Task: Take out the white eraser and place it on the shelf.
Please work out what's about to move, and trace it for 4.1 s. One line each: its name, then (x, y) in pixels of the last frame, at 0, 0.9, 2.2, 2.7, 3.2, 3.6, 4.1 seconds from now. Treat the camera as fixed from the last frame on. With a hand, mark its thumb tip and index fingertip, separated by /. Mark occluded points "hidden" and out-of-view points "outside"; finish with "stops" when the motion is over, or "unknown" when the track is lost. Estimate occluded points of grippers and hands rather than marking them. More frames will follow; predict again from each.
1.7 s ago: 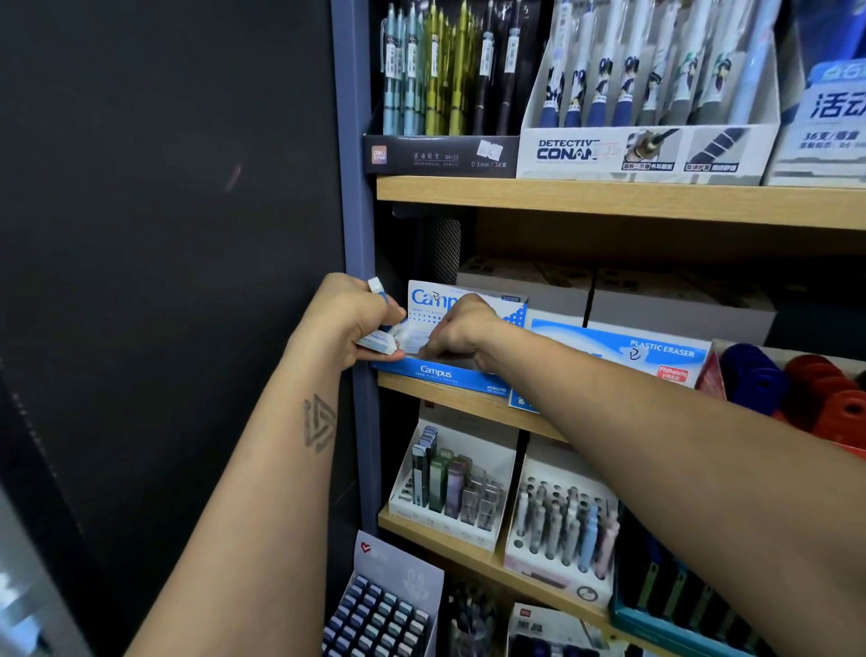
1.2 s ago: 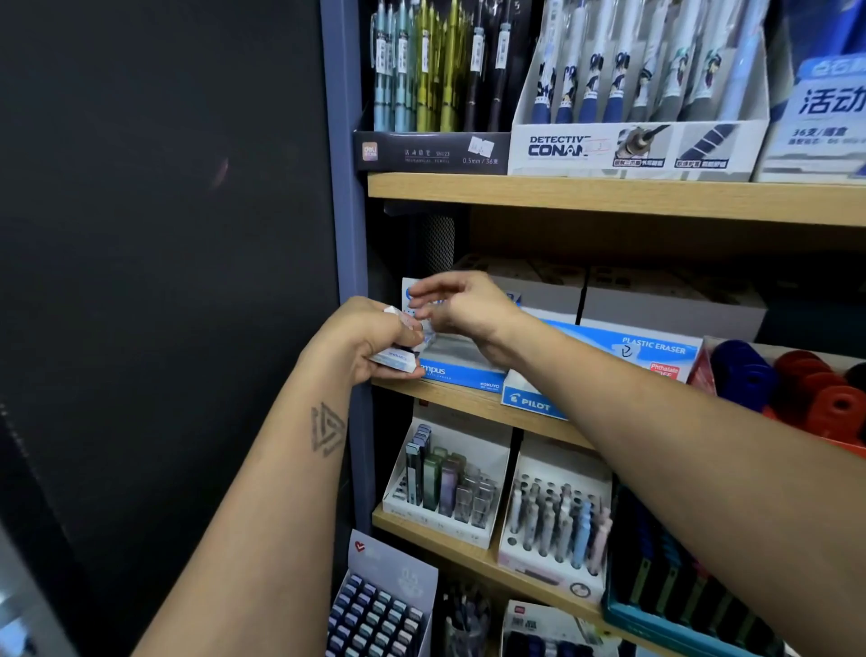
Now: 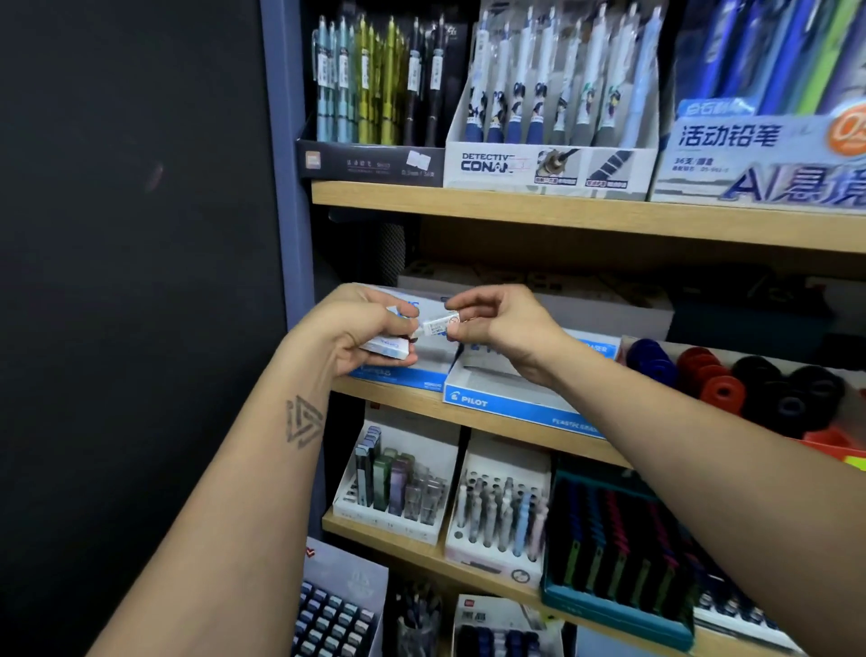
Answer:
bunch of white erasers: (387, 347) (427, 357) (402, 357) (414, 359) (421, 350) (419, 360) (360, 349)
small white eraser: (440, 324) (510, 381) hidden hidden hidden hidden hidden
small white eraser: hidden hidden (444, 331) (489, 366) (480, 368) (482, 370) hidden
white eraser in blue-white sleeve: hidden hidden hidden hidden (436, 334) (454, 335) (430, 325)
left hand: (412, 333)/(415, 324) (452, 342)/(456, 339) (430, 346)/(436, 328) (452, 317)/(437, 329) (448, 332)/(448, 335) (461, 334)/(454, 330) (377, 334)/(374, 329)
right hand: (448, 337)/(449, 314) (514, 375)/(505, 373) (452, 347)/(442, 317) (492, 349)/(498, 352) (476, 373)/(491, 361) (479, 359)/(462, 326) (434, 338)/(440, 319)

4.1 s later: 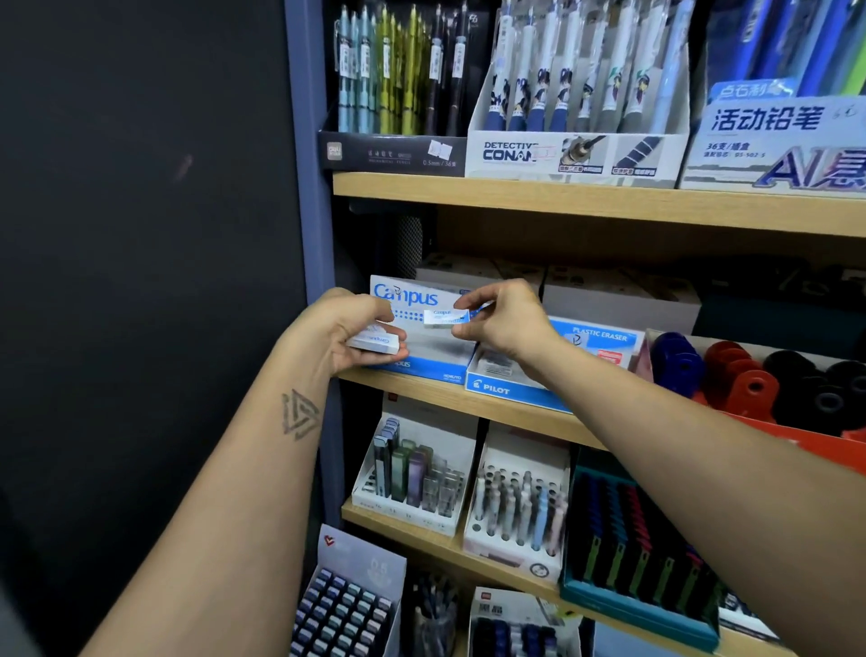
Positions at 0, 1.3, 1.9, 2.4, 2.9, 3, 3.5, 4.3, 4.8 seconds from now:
bunch of white erasers: (375, 340) (387, 320) (382, 334) hidden hidden hidden hidden hidden hidden
white eraser in blue-white sleeve: hidden hidden (409, 314) (385, 294) hidden hidden hidden hidden hidden
white eraser in blue-white sleeve: hidden hidden hidden (359, 323) (337, 306) (339, 311) (364, 305) (379, 308) (371, 342)
left hand: (393, 325)/(389, 320) (390, 314)/(404, 302) (414, 314)/(413, 322) (379, 288)/(377, 300) (355, 303)/(358, 290) (357, 311)/(361, 296) (360, 287)/(383, 297) (365, 296)/(374, 296) (325, 319)/(347, 326)
right hand: (448, 330)/(455, 311) (400, 334)/(394, 303) (423, 320)/(411, 291) (382, 316)/(391, 296) (376, 339)/(381, 334) (381, 338)/(386, 334) (391, 297)/(395, 292) (394, 327)/(390, 304) (384, 343)/(379, 341)

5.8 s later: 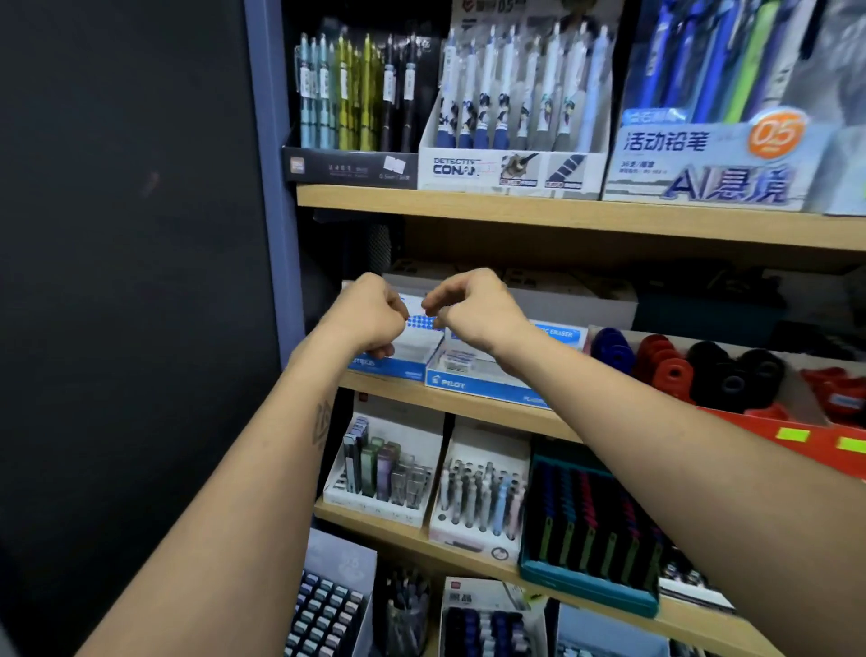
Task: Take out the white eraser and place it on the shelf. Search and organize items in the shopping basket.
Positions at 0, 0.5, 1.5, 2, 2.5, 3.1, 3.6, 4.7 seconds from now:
left hand: (391, 319)/(410, 322) (420, 372)/(424, 377) outside outside outside outside outside outside
right hand: (450, 317)/(427, 313) (516, 379)/(504, 370) outside outside outside outside outside outside

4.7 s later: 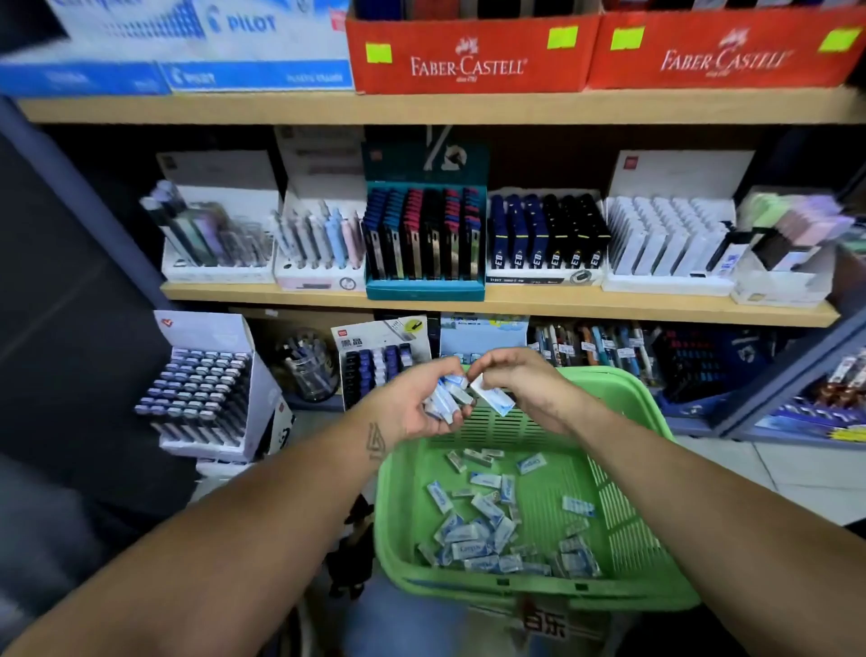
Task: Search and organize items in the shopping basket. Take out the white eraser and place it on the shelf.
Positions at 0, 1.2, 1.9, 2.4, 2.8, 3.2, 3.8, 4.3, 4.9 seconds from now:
handful of white erasers: (447, 398) (150, 115) outside outside outside outside outside outside outside
white eraser in blue-white sleeve: (492, 396) (173, 33) outside (98, 39) (58, 43) (14, 47) hidden hidden hidden
left hand: (465, 382)/(467, 390) (178, 44)/(193, 61) outside outside outside outside outside outside outside
right hand: (483, 390)/(468, 382) outside outside (120, 34)/(118, 25) (109, 19)/(109, 16) (42, 49)/(54, 46) (117, 11)/(124, 9) (138, 13)/(133, 14) outside

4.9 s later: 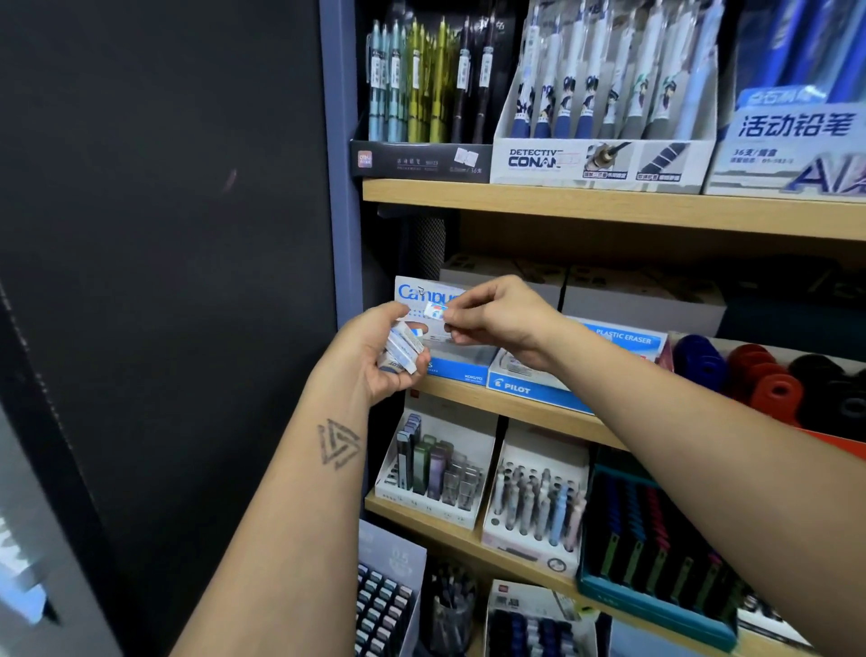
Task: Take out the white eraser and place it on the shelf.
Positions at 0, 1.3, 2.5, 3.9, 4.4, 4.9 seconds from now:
handful of white erasers: (402, 348) (474, 366) (476, 359) (465, 365) stops
small white eraser: hidden hidden (513, 343) (516, 366) hidden hidden
left hand: (417, 314)/(430, 330) (496, 345)/(500, 357) (494, 337)/(503, 352) (488, 347)/(491, 350) (492, 355)/(494, 357) (489, 348)/(493, 356)
right hand: (449, 321)/(448, 317) (522, 353)/(511, 340) (527, 347)/(527, 338) (530, 375)/(529, 365) (527, 371)/(523, 372) (539, 357)/(530, 357)

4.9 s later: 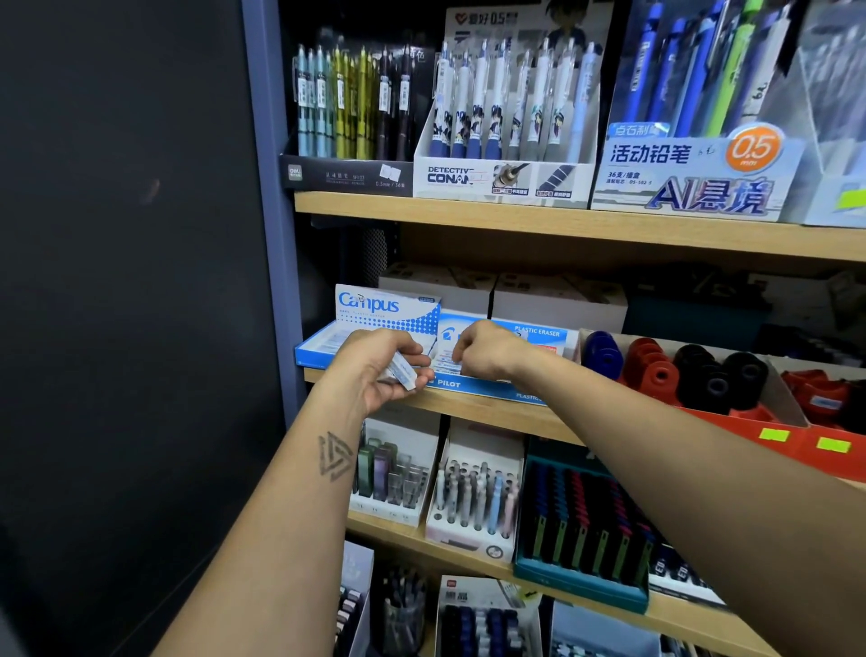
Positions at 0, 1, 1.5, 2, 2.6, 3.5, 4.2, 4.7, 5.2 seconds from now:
handful of white erasers: (399, 370) (364, 357) (348, 349) (332, 339) (335, 336) hidden hidden hidden hidden
white eraser in blue-white sleeve: hidden (404, 321) (364, 295) hidden hidden hidden hidden hidden hidden
small white eraser: hidden hidden hidden hidden (347, 331) (456, 328) hidden hidden hidden
small white eraser: hidden hidden hidden hidden hidden hidden hidden (411, 332) (437, 340)
left hand: (417, 349)/(422, 356) (391, 324)/(392, 331) (370, 326)/(369, 321) (334, 336)/(351, 317) (340, 336)/(358, 316) (417, 334)/(420, 340) (418, 327)/(434, 351) (396, 304)/(434, 336) (429, 338)/(429, 344)
right hand: (465, 356)/(459, 356) (412, 336)/(420, 307) (366, 309)/(372, 287) (395, 335)/(390, 336) (352, 344)/(345, 326) (470, 336)/(474, 322) (493, 347)/(482, 340) (422, 343)/(418, 330) (445, 352)/(448, 338)

